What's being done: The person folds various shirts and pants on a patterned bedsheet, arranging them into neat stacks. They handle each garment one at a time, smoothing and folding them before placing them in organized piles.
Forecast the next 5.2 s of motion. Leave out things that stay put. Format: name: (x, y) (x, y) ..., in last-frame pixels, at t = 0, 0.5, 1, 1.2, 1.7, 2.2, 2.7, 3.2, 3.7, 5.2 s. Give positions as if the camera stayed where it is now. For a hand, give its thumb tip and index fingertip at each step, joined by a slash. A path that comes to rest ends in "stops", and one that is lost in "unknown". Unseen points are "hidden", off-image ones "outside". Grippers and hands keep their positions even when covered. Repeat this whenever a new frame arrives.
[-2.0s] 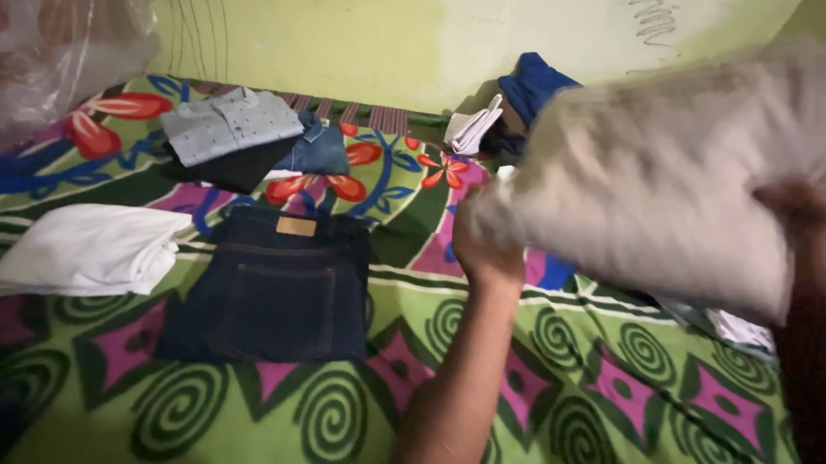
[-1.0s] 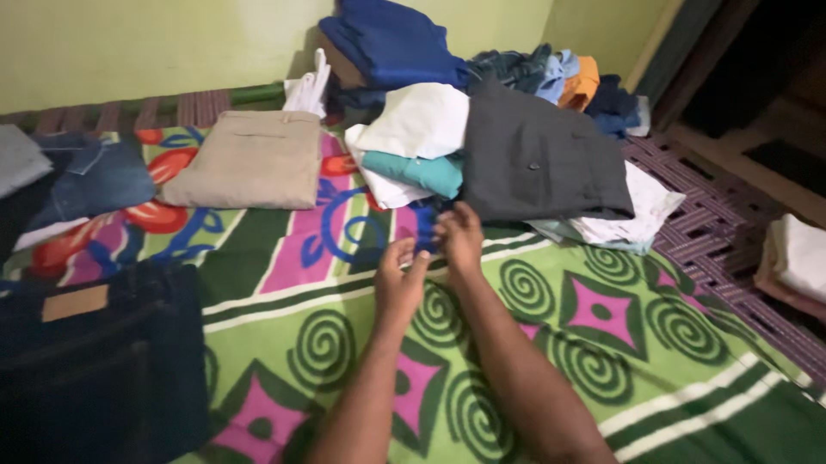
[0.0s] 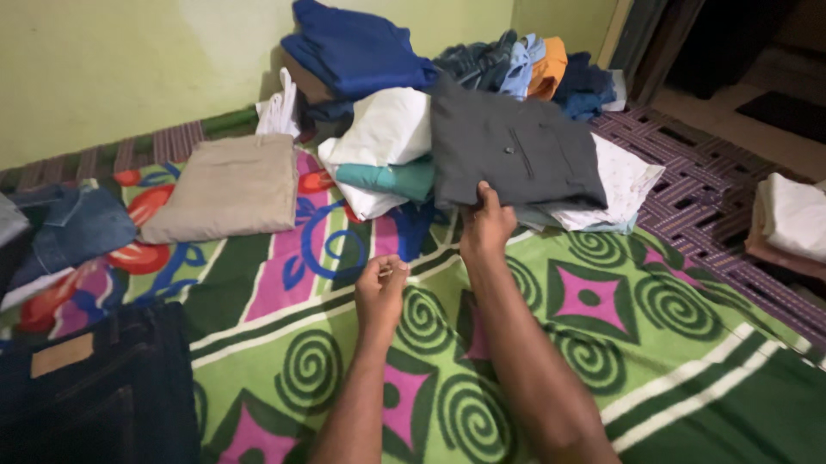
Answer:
dark gray folded trousers: (510, 152) (339, 285) (270, 284) (451, 243) (525, 182) (318, 179) (211, 177) stops
plain white cloth: (385, 126) (385, 126) (385, 126) (385, 126) (385, 126) (385, 126) (385, 126) (385, 126) (385, 126) (440, 285)
left hand: (404, 263)/(400, 258) (382, 310)/(399, 305) (387, 268)/(354, 225) (430, 282)/(393, 192) (583, 389)/(610, 308) (373, 293)/(255, 237) (338, 234)/(321, 219) (367, 248)/(349, 239) (386, 250)/(368, 238) (372, 252)/(375, 251)
right hand: (485, 181)/(489, 178) (292, 346)/(285, 356) (349, 296)/(347, 225) (381, 250)/(358, 218) (319, 325)/(304, 298) unknown

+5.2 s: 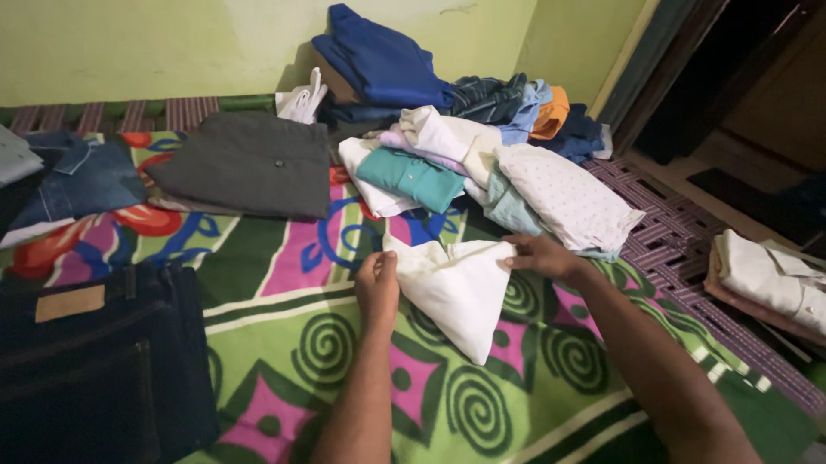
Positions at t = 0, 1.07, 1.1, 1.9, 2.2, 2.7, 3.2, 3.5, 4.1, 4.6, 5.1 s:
plain white cloth: (458, 286) (460, 308) (460, 310) (436, 414) (434, 414) (427, 421) (418, 336) (400, 343) (396, 326) (174, 201) outside
left hand: (391, 252)/(391, 253) (387, 252)/(390, 255) (386, 251)/(388, 255) (391, 299)/(390, 274) (393, 296)/(391, 283) (371, 244)/(366, 226) (217, 176)/(233, 183) (267, 167)/(282, 178) outside (338, 430)/(334, 402) (331, 443)/(331, 397)
right hand: (505, 261)/(500, 242) (545, 321)/(540, 304) (543, 326)/(540, 309) outside outside outside (389, 283)/(351, 261) (393, 396)/(375, 325) (398, 348)/(362, 295) (105, 151)/(72, 109) outside

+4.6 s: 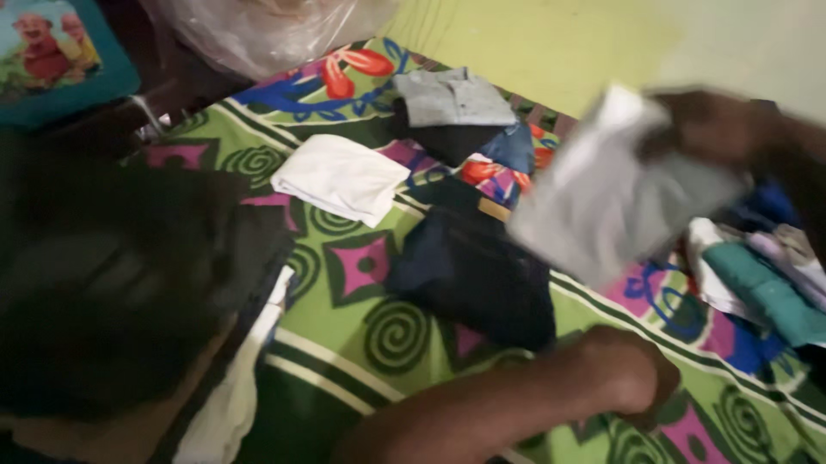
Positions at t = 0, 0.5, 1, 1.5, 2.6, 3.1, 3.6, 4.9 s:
plain white cloth: (613, 193) (342, 160) stops
white dotted shirt: outside outside outside outside outside outside outside (761, 326)
left hand: (649, 428)/(644, 407) (637, 431)/(640, 400) (613, 417)/(623, 362) (669, 427)/(664, 367) (799, 451)/(802, 410) (807, 457)/(809, 421) (805, 457)/(809, 422) (800, 280)/outside
right hand: (645, 150)/(632, 114) (332, 270)/(342, 261) (672, 344)/(674, 316) (805, 421)/(805, 411) (792, 415)/(785, 400) outside outside outside

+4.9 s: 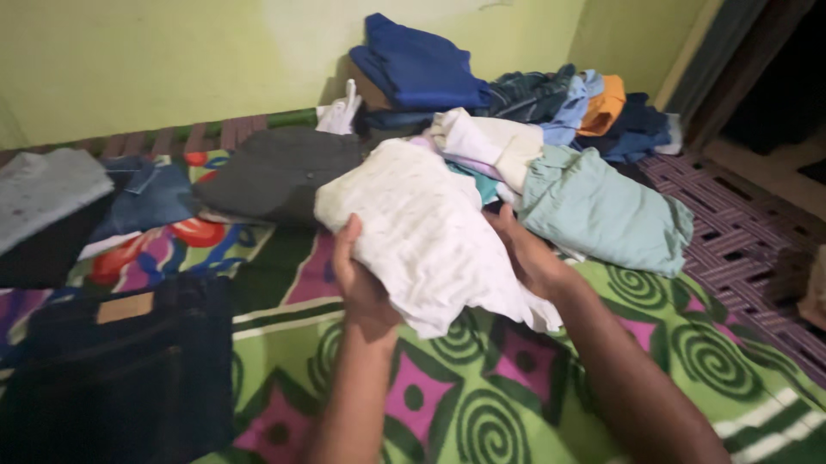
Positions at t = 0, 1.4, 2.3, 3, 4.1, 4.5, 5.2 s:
white dotted shirt: (426, 238) (523, 196) (287, 189) stops
mint green folded shirt: (604, 209) (604, 209) (604, 209) (607, 209) (662, 129) (306, 155) (306, 155)
cream cloth: (519, 157) (519, 157) (519, 157) (519, 157) (519, 157) (519, 157) (547, 164)
left hand: (352, 222)/(390, 190) (376, 227)/(368, 223) (309, 248)/(308, 245) (474, 275)/(468, 256) (406, 245)/(413, 235) (419, 257)/(421, 252) (445, 270)/(444, 267)
right hand: (492, 208)/(463, 215) (548, 205)/(541, 182) (339, 281)/(322, 258) (552, 248)/(584, 207) (514, 40)/(550, 15) (297, 257)/(288, 216) (534, 195)/(538, 170)

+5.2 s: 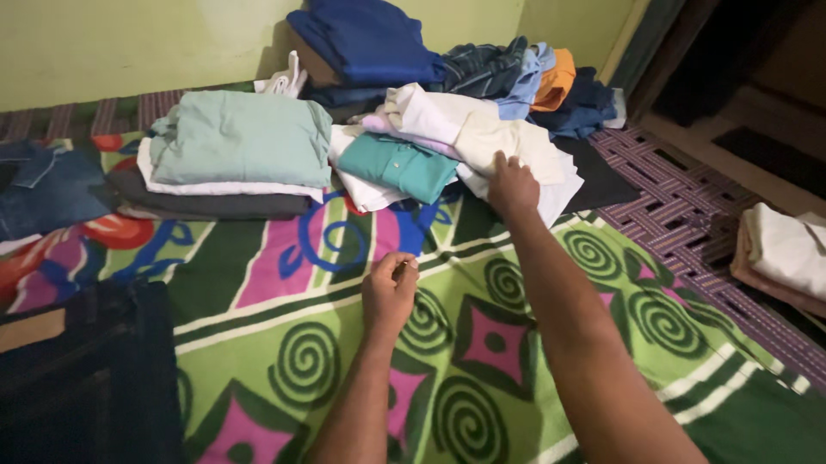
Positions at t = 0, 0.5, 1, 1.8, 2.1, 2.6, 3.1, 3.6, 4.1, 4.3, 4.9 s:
cream cloth: (510, 147) (519, 321) (523, 327) (543, 345) (550, 304) (543, 306) (544, 301) (541, 306) (526, 326) (526, 326) (448, 244)
left hand: (413, 263)/(412, 260) (417, 263)/(418, 261) (438, 272)/(437, 271) (429, 266)/(431, 267) (431, 266)/(434, 270) (433, 270)/(436, 271) (433, 271)/(435, 271) (437, 270)/(438, 271) (504, 293)/(499, 270) (527, 310)/(523, 282) (413, 247)/(408, 224)
right hand: (496, 179)/(499, 153) (590, 370)/(550, 342) (521, 300)/(542, 273) (565, 339)/(540, 309) (572, 278)/(558, 284) (569, 278)/(582, 273) (569, 268)/(557, 277) (563, 278)/(546, 282) (568, 306)/(540, 273) (571, 293)/(546, 273) (562, 242)/(536, 237)

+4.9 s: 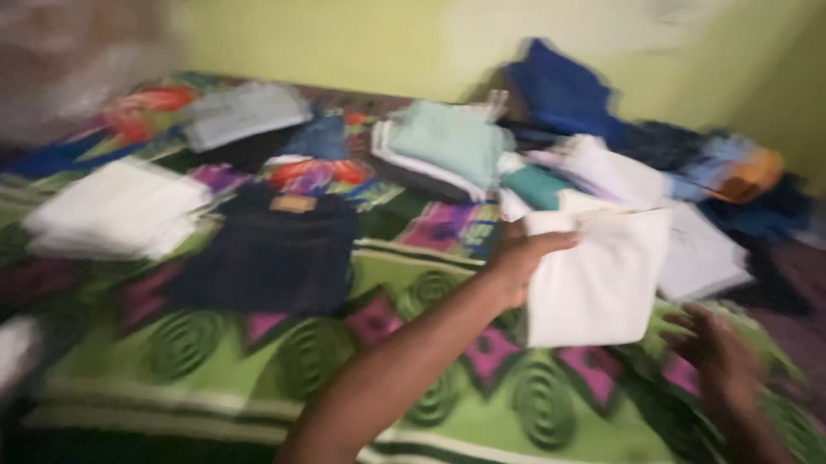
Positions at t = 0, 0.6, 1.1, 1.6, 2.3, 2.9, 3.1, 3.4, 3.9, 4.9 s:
cream cloth: (596, 275) (124, 84) (165, 216) stops
white striped collared shirt: (701, 255) (701, 255) (701, 255) (701, 255) (701, 255) (703, 260) (704, 261) (703, 261) (690, 267) (503, 261)
left hand: (574, 243)/(575, 230) (119, 118)/(82, 84) (218, 214)/(211, 211) (524, 284)/(520, 255) (540, 284)/(537, 267) (539, 283)/(533, 264) (536, 280)/(531, 265) (531, 279)/(529, 266) (537, 287)/(533, 276) (442, 241)/(442, 218)
right hand: (716, 324)/(688, 314) (531, 180)/(497, 167) (532, 251)/(528, 243) (515, 282)/(516, 276) (668, 290)/(694, 291) (712, 296)/(709, 310) (709, 298)/(708, 310) (703, 290)/(697, 291) (691, 283)/(682, 274) (563, 257)/(536, 259)

